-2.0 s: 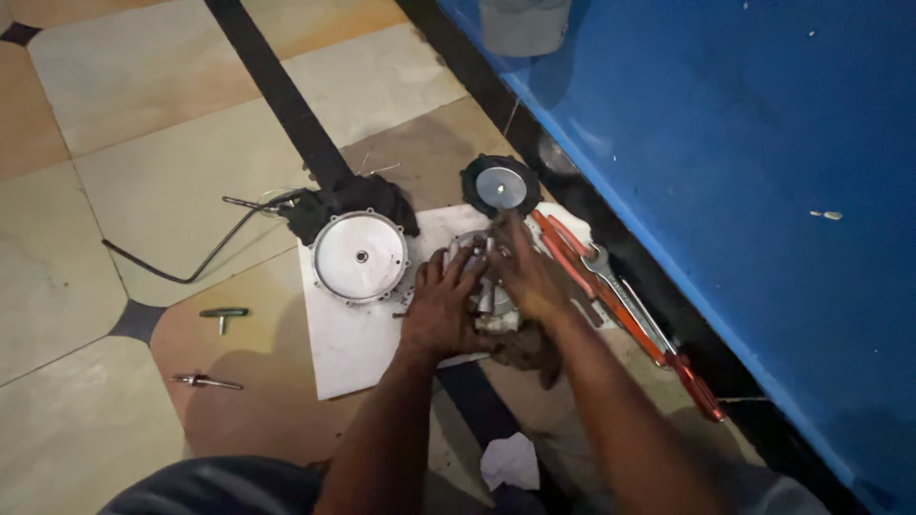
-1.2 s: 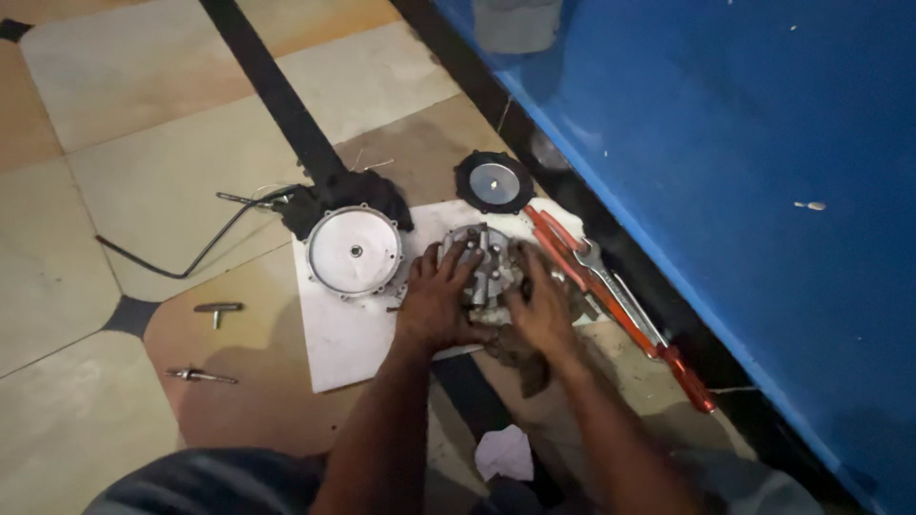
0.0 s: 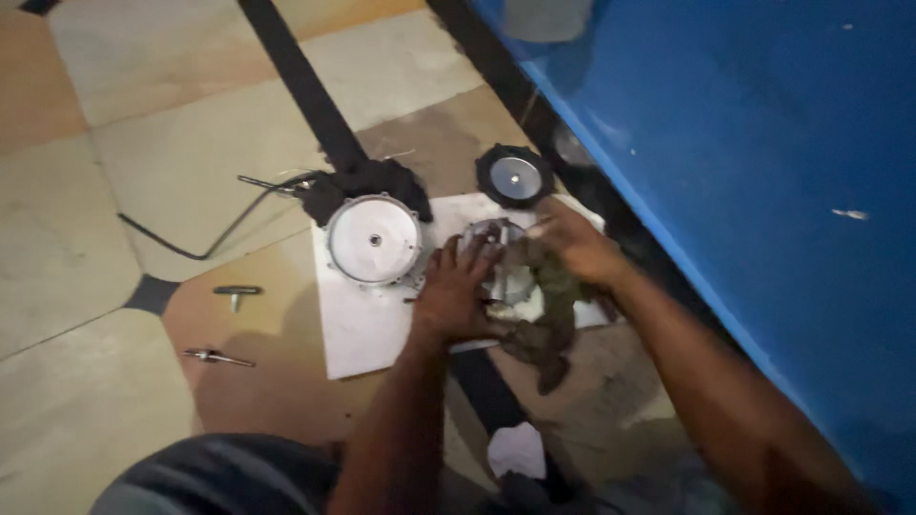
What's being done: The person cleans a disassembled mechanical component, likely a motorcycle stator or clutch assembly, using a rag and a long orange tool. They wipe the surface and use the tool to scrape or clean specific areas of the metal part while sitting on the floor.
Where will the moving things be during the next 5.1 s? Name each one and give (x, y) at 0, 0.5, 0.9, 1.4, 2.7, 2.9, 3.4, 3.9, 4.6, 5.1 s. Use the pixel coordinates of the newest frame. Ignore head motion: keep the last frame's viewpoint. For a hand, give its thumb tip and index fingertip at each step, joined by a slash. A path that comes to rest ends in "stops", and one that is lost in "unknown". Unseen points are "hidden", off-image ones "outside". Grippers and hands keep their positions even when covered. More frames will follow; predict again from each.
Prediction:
dirty olive-brown rag: (548, 312) (545, 329) (530, 320) (537, 344) (547, 341) (558, 294) (534, 321) (527, 334) (542, 340) (532, 355)
right hand: (538, 230)/(540, 209) (539, 277)/(523, 244) (531, 288)/(546, 269) (558, 297)/(562, 269) (512, 271)/(512, 263) (580, 195)/(578, 191) (534, 313)/(550, 284) (542, 304)/(534, 269) (572, 262)/(574, 246) (532, 304)/(524, 284)

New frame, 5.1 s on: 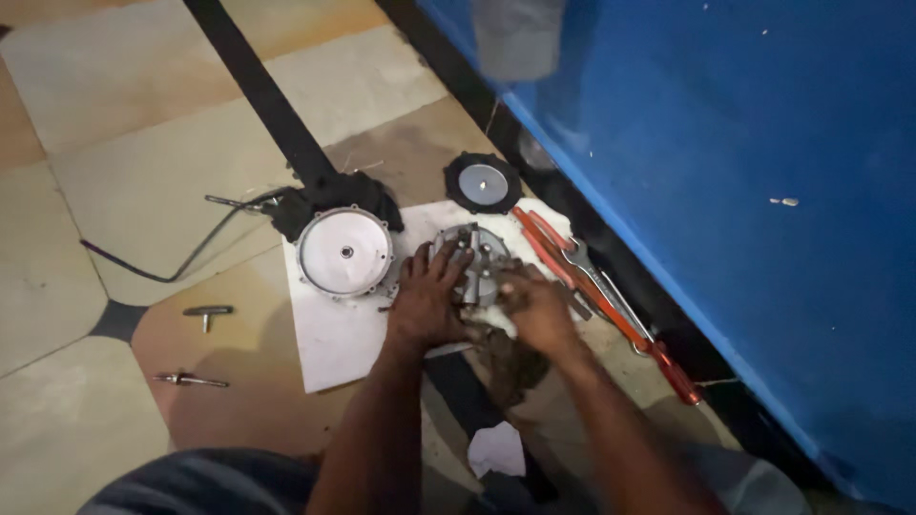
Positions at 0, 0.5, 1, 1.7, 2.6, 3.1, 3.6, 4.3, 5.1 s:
dirty olive-brown rag: (511, 352) (516, 349) (535, 330) (527, 331) (511, 289) (495, 312) (512, 287) (488, 371) (500, 329)
left hand: (482, 339)/(469, 251) (487, 334)/(474, 247) (490, 331)/(477, 243) (485, 335)/(474, 246) (482, 318)/(474, 245) (485, 336)/(476, 250) (487, 320)/(475, 247) (474, 336)/(462, 247) (461, 304)/(464, 244)
right hand: (508, 301)/(501, 282) (501, 276)/(512, 241) (527, 258)/(523, 258) (512, 270)/(491, 262) (475, 302)/(482, 278) (509, 303)/(494, 280) (493, 288)/(496, 268) (467, 321)/(481, 302) (546, 282)/(554, 263)

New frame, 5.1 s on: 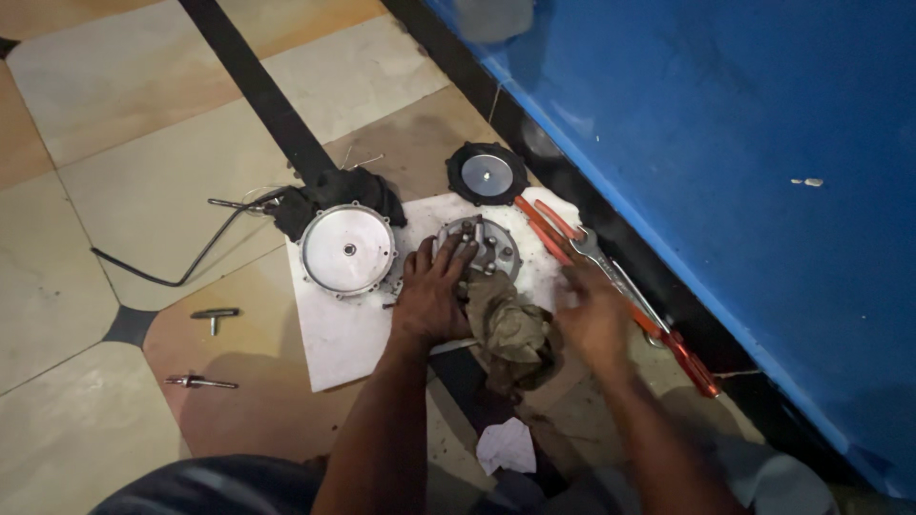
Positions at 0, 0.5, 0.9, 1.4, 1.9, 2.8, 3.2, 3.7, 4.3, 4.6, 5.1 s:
dirty olive-brown rag: (511, 329) (512, 332) (503, 318) (509, 334) (525, 333) (521, 336) (521, 317) (520, 344) (512, 335) (525, 344) (487, 322)
left hand: (471, 305)/(471, 244) (491, 334)/(474, 246) (493, 335)/(480, 248) (491, 334)/(480, 245) (490, 336)/(476, 248) (488, 332)/(476, 244) (494, 331)/(479, 245) (491, 335)/(480, 249) (484, 339)/(473, 250) (489, 333)/(475, 249) (486, 319)/(480, 243)
right hand: (555, 280)/(563, 261) (528, 258)/(531, 247) (527, 249)/(532, 249) (517, 278)/(543, 263) (512, 250)/(521, 240) (499, 241)/(514, 243) (508, 262)/(505, 255) (517, 275)/(521, 255) (506, 267)/(511, 254) (546, 271)/(556, 259) (476, 337)/(504, 290)

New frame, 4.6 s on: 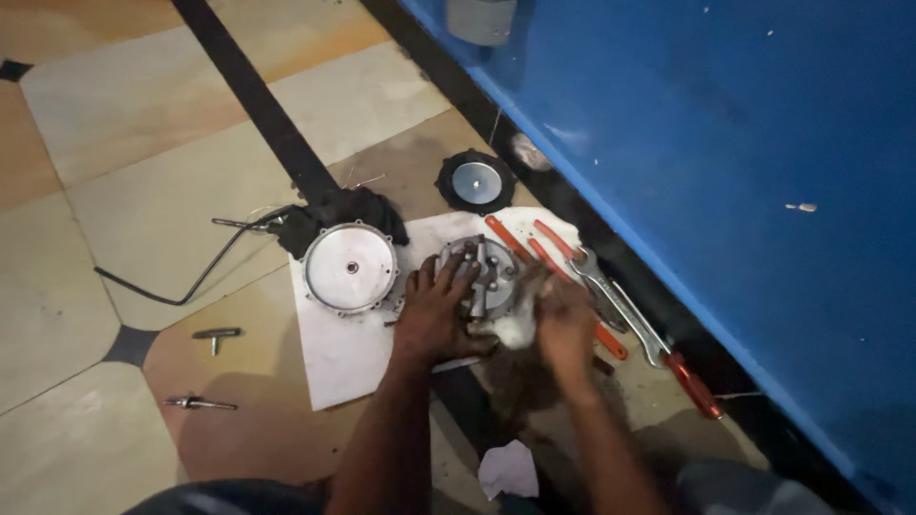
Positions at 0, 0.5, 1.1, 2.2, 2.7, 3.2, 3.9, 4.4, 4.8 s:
dirty olive-brown rag: (524, 360) (487, 339) (484, 368) (502, 373) (500, 381) (510, 379) (500, 377) (501, 357) (501, 357)
long orange hacksaw blade: (555, 283) (555, 283) (555, 283) (555, 283) (555, 283) (555, 283) (555, 283) (550, 274) (567, 213)
left hand: (488, 350)/(475, 265) (485, 335)/(479, 260) (493, 326)/(481, 259) (489, 329)/(475, 256) (493, 340)/(478, 259) (493, 347)/(472, 258) (488, 350)/(470, 254) (488, 341)/(479, 254) (471, 325)/(477, 298)
right hand: (544, 287)/(555, 276) (476, 353)/(503, 306) (479, 315)/(526, 278) (498, 318)/(491, 303) (497, 325)/(485, 312) (508, 305)/(505, 301) (508, 318)/(502, 306) (586, 344)/(605, 297) (592, 300)/(596, 293)

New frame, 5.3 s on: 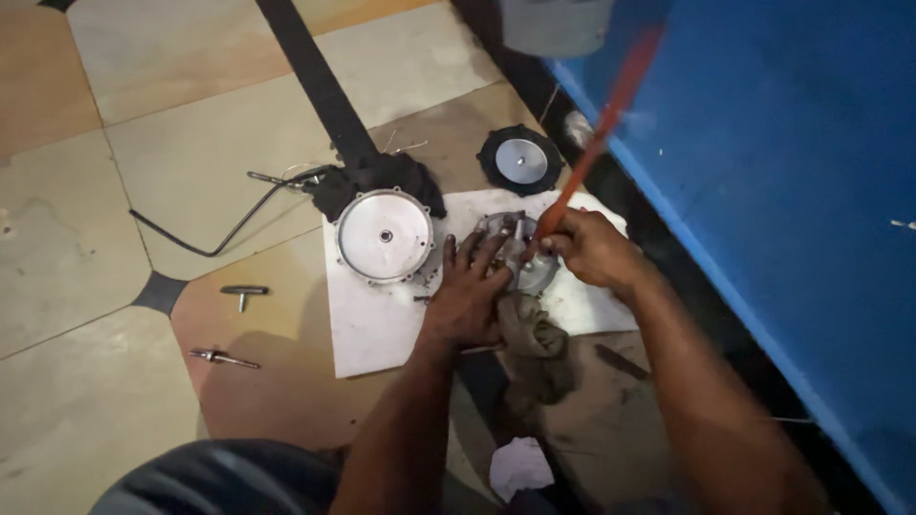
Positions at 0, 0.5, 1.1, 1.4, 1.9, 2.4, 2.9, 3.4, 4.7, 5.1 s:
long orange hacksaw blade: (597, 139) (526, 172) (538, 195) (514, 197) (485, 201) (545, 159) (507, 177) (458, 223) (543, 124) (577, 131)
right hand: (546, 238)/(542, 234) (543, 242)/(531, 236) (547, 251)/(530, 237) (546, 247)/(529, 232) (543, 250)/(522, 229) (555, 240)/(523, 228) (537, 245)/(514, 230) (552, 250)/(522, 237) (553, 221)/(543, 212) (548, 221)/(540, 213)

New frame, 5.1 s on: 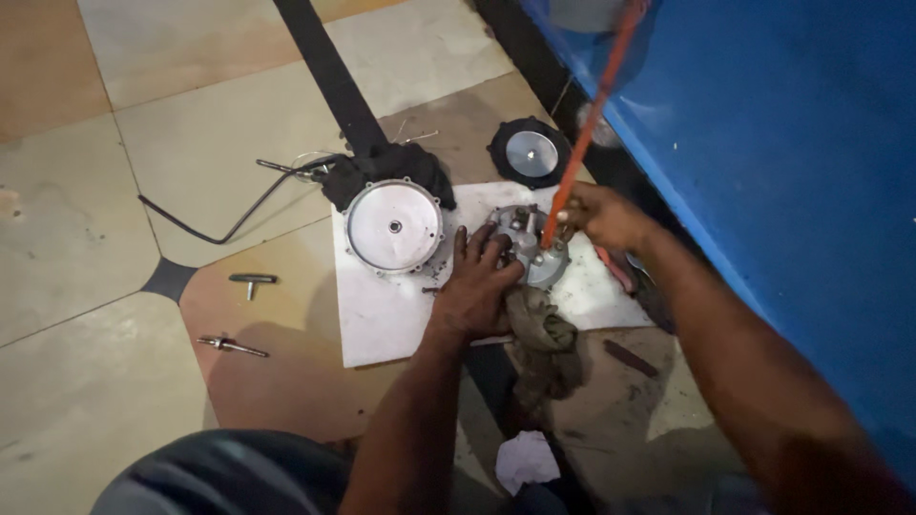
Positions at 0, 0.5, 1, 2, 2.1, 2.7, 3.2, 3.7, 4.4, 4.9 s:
long orange hacksaw blade: (591, 122) (633, 125) (586, 111) (639, 135) (629, 139) (641, 135) (591, 159) (588, 131) (565, 148) (542, 216)
right hand: (559, 214)/(551, 206) (567, 220)/(562, 205) (570, 219)/(565, 205) (573, 225)/(584, 225) (570, 227)/(582, 225) (579, 223)/(588, 220) (578, 236)/(589, 227) (557, 221)/(548, 205) (552, 220)/(540, 220) (559, 218)/(543, 210)

